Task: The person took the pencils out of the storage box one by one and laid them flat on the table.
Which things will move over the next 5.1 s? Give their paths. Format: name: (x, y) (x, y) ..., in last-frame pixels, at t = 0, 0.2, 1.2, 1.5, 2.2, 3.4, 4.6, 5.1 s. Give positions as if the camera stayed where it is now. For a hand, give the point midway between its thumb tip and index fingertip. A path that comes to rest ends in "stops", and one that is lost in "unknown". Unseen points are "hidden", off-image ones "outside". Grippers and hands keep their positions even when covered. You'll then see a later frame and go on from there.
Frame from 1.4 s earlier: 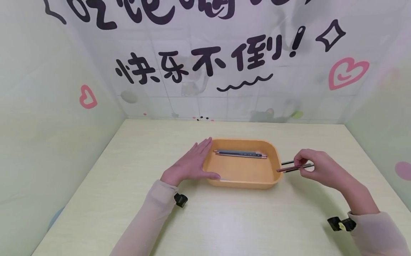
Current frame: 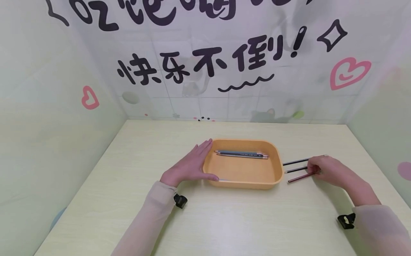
right hand: (306, 174) (306, 174) (297, 167) (291, 164) (272, 159) (248, 158) (238, 160) (237, 159)

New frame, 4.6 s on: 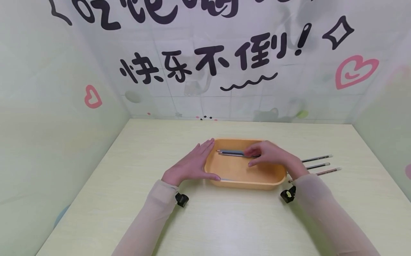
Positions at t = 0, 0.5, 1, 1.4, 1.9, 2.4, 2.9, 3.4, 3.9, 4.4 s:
gray-green pencil: (240, 153) (240, 153) (243, 154) (243, 157) (244, 162) (244, 166) (243, 159) (248, 158) (260, 158) (282, 162)
right hand: (240, 160) (239, 159) (239, 159) (239, 160) (239, 162) (238, 164) (239, 160) (244, 160) (257, 160) (278, 164)

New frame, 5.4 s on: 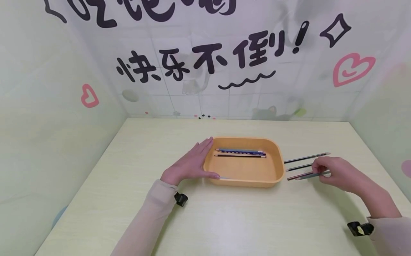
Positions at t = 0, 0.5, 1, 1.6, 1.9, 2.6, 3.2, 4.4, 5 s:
gray-green pencil: (319, 174) (316, 178) (314, 180) (318, 186) stops
right hand: (312, 175) (310, 179) (310, 181) (308, 180) (295, 173) (274, 161) (256, 158) (229, 163) (229, 161)

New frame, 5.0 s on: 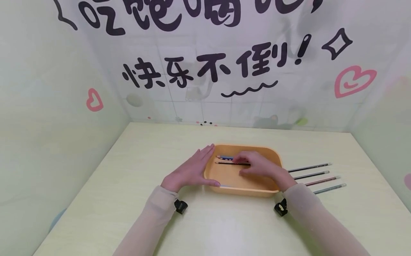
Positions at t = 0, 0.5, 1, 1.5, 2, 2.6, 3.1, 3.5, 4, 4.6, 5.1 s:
black striped pencil: (240, 164) (242, 167) (242, 172) (242, 171) (244, 171) (249, 169) (257, 168) (268, 166) (280, 165) (292, 164) (299, 163)
right hand: (230, 167) (232, 168) (233, 171) (234, 171) (236, 171) (239, 169) (248, 169) (259, 166) (270, 166) (280, 166) (287, 165)

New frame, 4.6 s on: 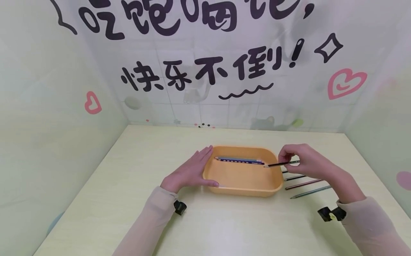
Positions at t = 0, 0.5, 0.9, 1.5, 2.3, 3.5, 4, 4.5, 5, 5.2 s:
black striped pencil: hidden (294, 160) (297, 159) (301, 158) (301, 157) (297, 161) (309, 161) stops
right hand: (277, 165) (283, 164) (287, 163) (291, 162) (293, 160) (289, 162) (288, 161) (286, 159) (281, 157) (278, 158)

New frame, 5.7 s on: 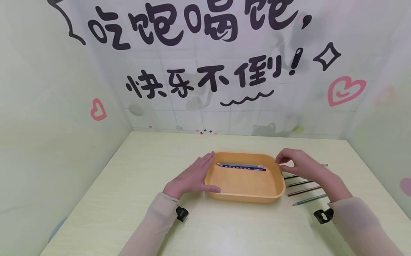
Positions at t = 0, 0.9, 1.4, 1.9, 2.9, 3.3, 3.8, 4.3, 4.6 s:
dark blue dotted pencil: (243, 168) (243, 168) (243, 168) (243, 168) (243, 168) (239, 166) (242, 168) (244, 176) (245, 177)
right hand: (272, 166) (257, 170) (246, 172) (237, 171) (230, 170) (231, 170) (234, 169) (235, 177) (235, 179)

